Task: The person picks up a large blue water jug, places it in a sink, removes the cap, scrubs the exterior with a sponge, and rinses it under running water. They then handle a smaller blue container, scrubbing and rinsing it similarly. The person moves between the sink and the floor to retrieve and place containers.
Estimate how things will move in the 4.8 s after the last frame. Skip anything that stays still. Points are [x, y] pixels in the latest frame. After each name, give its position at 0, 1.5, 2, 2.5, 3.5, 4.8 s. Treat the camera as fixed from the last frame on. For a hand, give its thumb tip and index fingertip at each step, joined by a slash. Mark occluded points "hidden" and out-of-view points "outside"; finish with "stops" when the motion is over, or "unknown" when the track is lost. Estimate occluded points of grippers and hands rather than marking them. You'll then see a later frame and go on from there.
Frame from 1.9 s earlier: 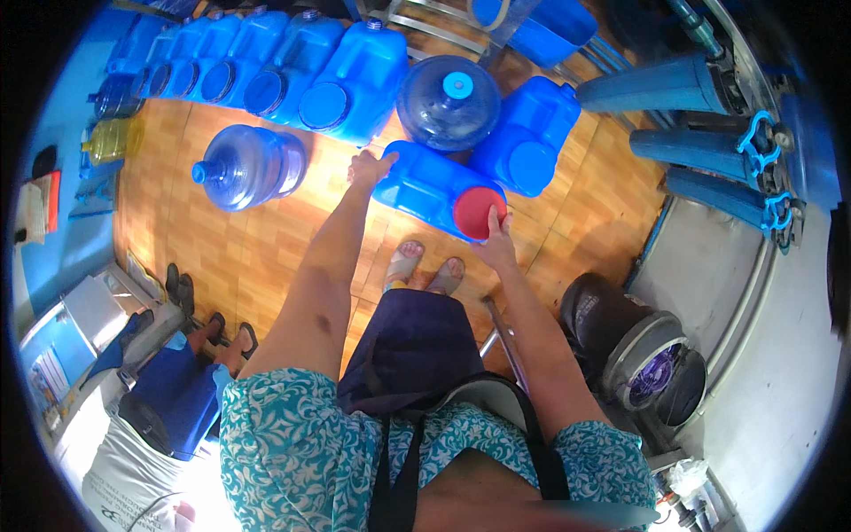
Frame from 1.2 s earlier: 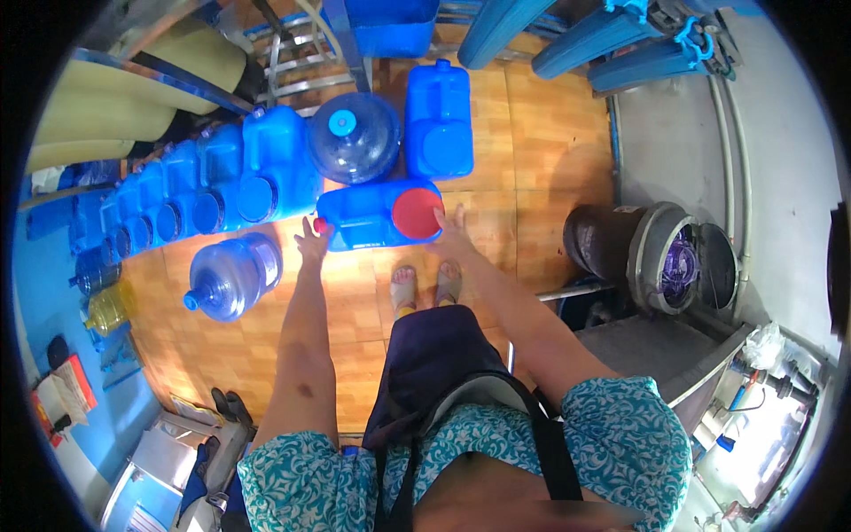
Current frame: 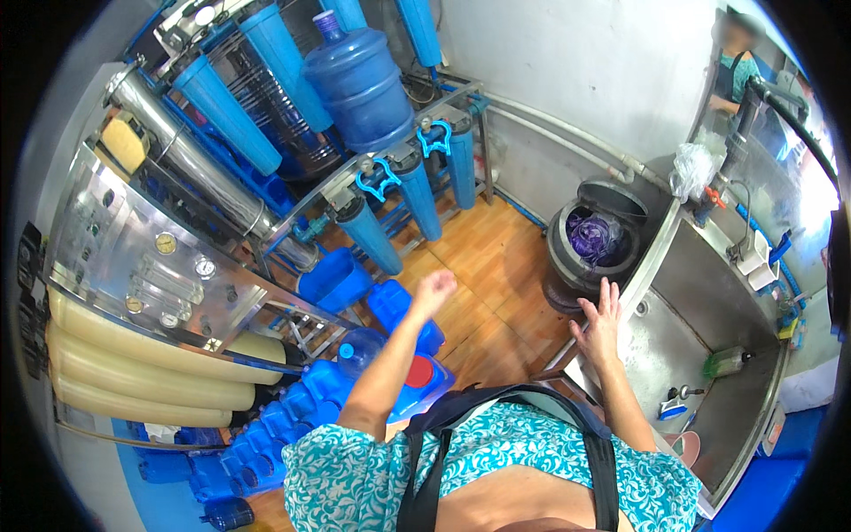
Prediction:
large round blue water jug: [359, 88] [368, 91] [423, 92] [622, 124] [691, 326] [693, 314]
left hand: [454, 285]/[452, 275] [360, 30]/[343, 23] [477, 92]/[473, 78] [587, 78]/[586, 73] [723, 307]/[722, 283] [708, 289]/[715, 280]
right hand: [575, 326]/[582, 304] [584, 322]/[596, 287] [559, 311]/[589, 271] [631, 362]/[645, 355] [660, 389]/[658, 394] [689, 398]/[695, 399]

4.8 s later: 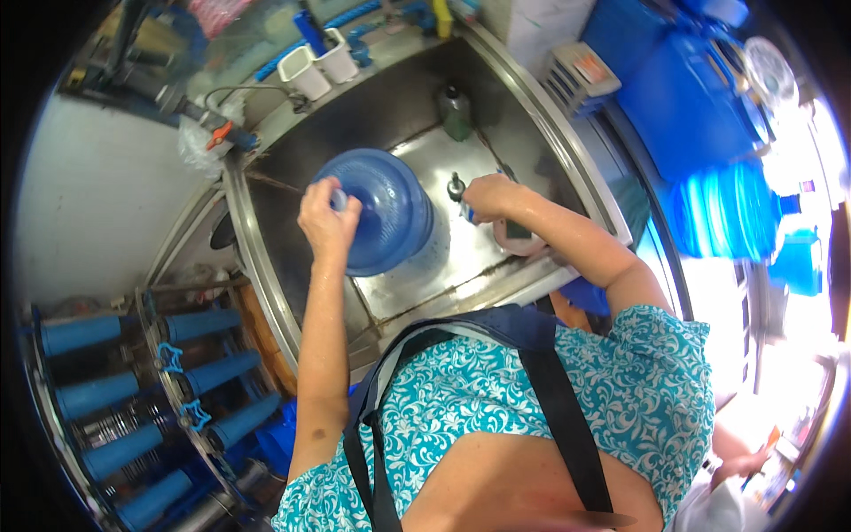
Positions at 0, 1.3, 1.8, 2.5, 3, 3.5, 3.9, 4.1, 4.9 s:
large round blue water jug: [372, 213] [365, 215] [368, 219] [359, 226] [357, 227] [364, 246] [363, 247] [363, 249] [338, 263]
small metal knife: hidden [379, 161] [376, 153] [371, 157] [376, 158] [369, 149] [400, 138] [392, 172] [351, 170]
purple plastic neck seal: hidden [330, 215] [330, 215] [330, 215] [330, 215] [330, 215] [330, 215] [330, 215] [292, 275]
left hand: [345, 197]/[335, 184] [319, 165]/[323, 157] [327, 164]/[328, 153] [323, 177]/[322, 167] [316, 181]/[317, 168] [343, 191]/[338, 176] [361, 208]/[340, 182] [352, 219]/[332, 179] [289, 270]/[271, 241]
right hand: [475, 222]/[475, 206] [384, 187]/[374, 172] [372, 176]/[369, 170] [365, 181]/[361, 178] [360, 175]/[360, 179] [361, 187]/[368, 189] [383, 164]/[390, 163] [385, 207]/[381, 200] [289, 242]/[291, 240]

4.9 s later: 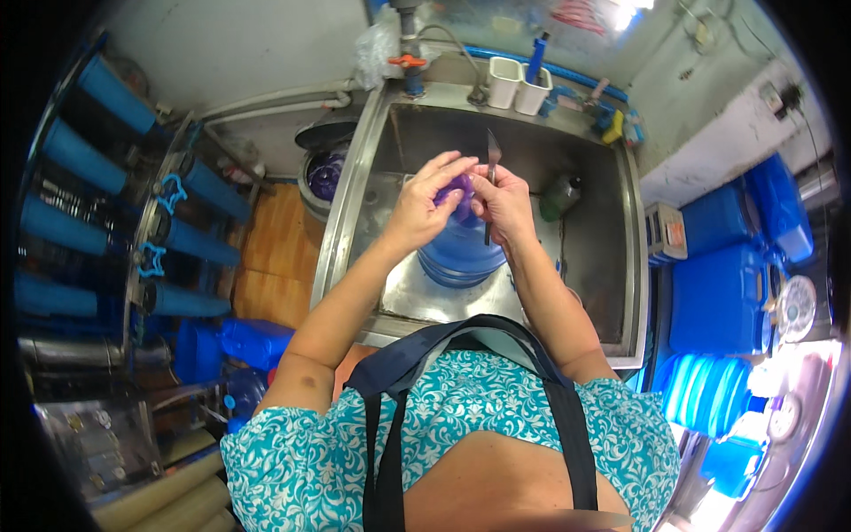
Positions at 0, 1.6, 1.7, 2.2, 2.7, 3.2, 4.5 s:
large round blue water jug: [459, 237] [459, 237] [459, 237] [459, 237] [443, 215] [433, 223] [443, 247]
small metal knife: [492, 170] [542, 276] stops
yellow and green sponge: [575, 294] [575, 294] [575, 294] [532, 316] [509, 271] [472, 200] [408, 226]
left hand: [450, 190]/[468, 160] [278, 142]/[271, 138] [281, 137]/[269, 131] [371, 132]/[371, 121] [460, 203]/[462, 179] [457, 194]/[458, 176] [447, 292]/[460, 282]
right hand: [468, 173]/[465, 173] [607, 274]/[610, 271] [606, 272]/[609, 269] [523, 320]/[533, 316] [526, 352]/[526, 347] [454, 225]/[464, 195] [420, 253]/[413, 249]

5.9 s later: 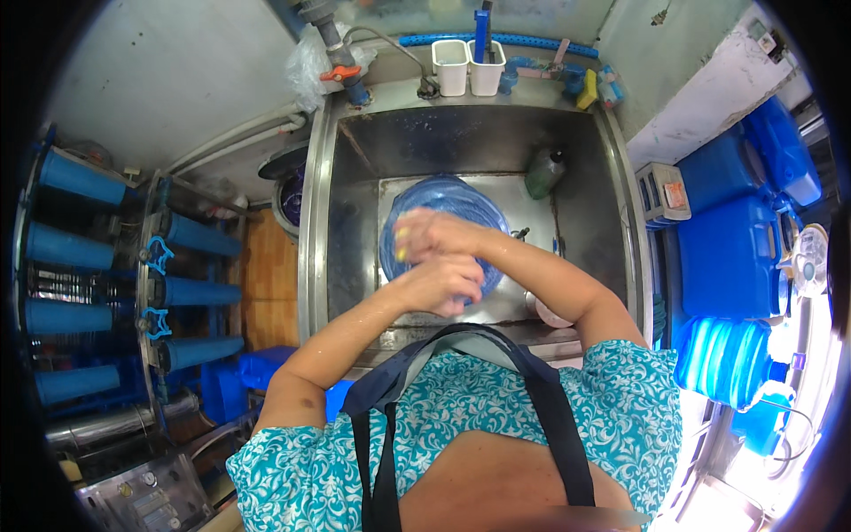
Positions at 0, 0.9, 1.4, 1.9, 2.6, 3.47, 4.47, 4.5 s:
large round blue water jug: [443, 239] [430, 208] [433, 248] [424, 257] [426, 267] stops
yellow and green sponge: [403, 243] [476, 206] [423, 213] [430, 228] [427, 227] [403, 229] [438, 209] [420, 213]
left hand: [460, 301]/[473, 298] [448, 220]/[449, 211] [365, 323]/[370, 279] [371, 332]/[359, 304] [368, 336]/[360, 316] [365, 331]/[352, 305] [374, 334]/[360, 311] [372, 334]/[359, 311]
right hand: [423, 256]/[412, 253] [462, 224]/[457, 206] [429, 220]/[418, 215] [424, 238]/[416, 228] [424, 241]/[417, 235] [391, 248]/[383, 245] [426, 219]/[421, 215] [415, 231]/[408, 226]

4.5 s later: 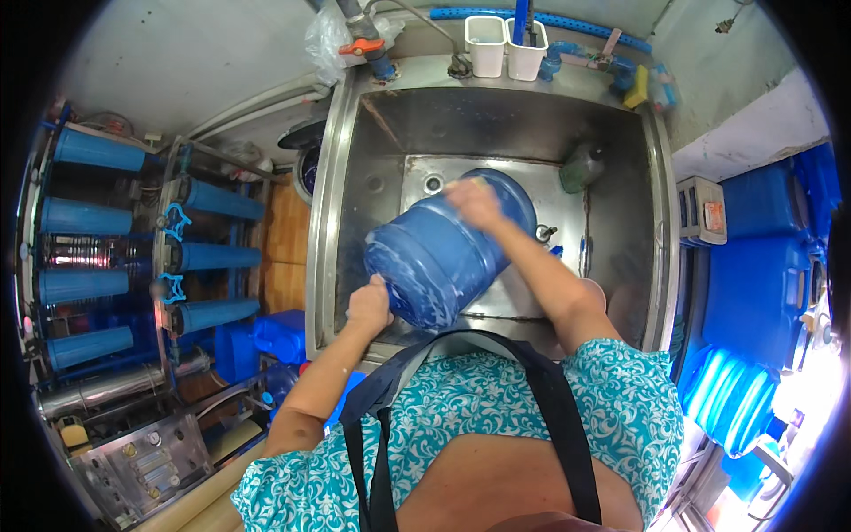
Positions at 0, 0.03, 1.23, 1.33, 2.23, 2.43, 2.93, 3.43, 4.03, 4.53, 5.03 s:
large round blue water jug: [448, 250] [447, 244] [444, 247] [444, 246] [447, 246] [440, 246] [416, 279] [415, 282] [413, 278] [409, 280] [415, 244]
yellow and green sponge: [464, 190] [444, 192] [389, 214] [385, 216] [466, 209] [464, 263] [530, 284] hidden hidden hidden [541, 290]
left hand: [385, 312]/[373, 287] [384, 313]/[372, 287] [377, 301]/[371, 286] [381, 311]/[372, 290] [381, 309]/[370, 284] [359, 308]/[350, 284] [290, 322]/[286, 302] [279, 326]/[276, 302] [280, 323]/[276, 305] [280, 317]/[274, 298] [344, 248]/[343, 245]
right hand: [451, 200]/[446, 194] [438, 212]/[431, 205] [384, 223]/[375, 223] [387, 232]/[378, 227] [463, 223]/[457, 208] [465, 258]/[466, 231] [549, 235]/[540, 222] [553, 237]/[530, 233] [573, 263]/[555, 244] [494, 189]/[477, 211] [561, 234]/[547, 242]

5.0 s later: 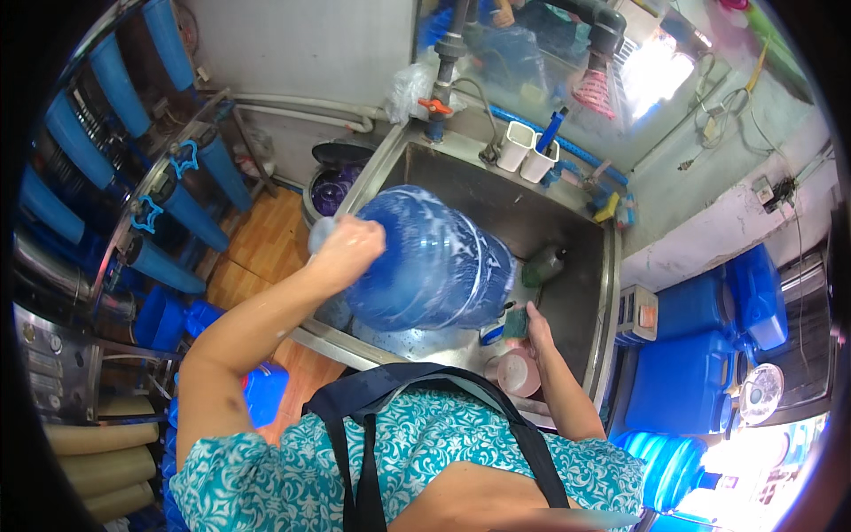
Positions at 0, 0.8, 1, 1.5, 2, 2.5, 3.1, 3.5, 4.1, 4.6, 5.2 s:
large round blue water jug: [425, 262] [455, 264] [455, 264] [455, 264] [455, 264] [475, 256] [477, 262] [473, 260] [470, 269] [483, 240] [495, 246]
yellow and green sponge: [516, 322] [435, 274] [495, 270] [498, 254] [513, 368] stops
left hand: [366, 243]/[366, 241] [437, 180]/[441, 174] [402, 178]/[400, 173] [434, 136]/[440, 122] [473, 202]/[471, 180] [527, 233]/[527, 209] [498, 260]/[503, 231] [442, 214]/[441, 214] [497, 250]/[502, 235] [520, 205]/[513, 190] [525, 240]/[523, 230]
right hand: [523, 305]/[508, 311] [432, 301]/[421, 279] [477, 296]/[477, 273] [502, 241]/[494, 243] [521, 322]/[525, 317] [512, 185]/[516, 194] [518, 209]/[526, 210] [470, 244]/[475, 239] [467, 281]/[472, 276] [510, 212]/[514, 210] [450, 249]/[458, 226]

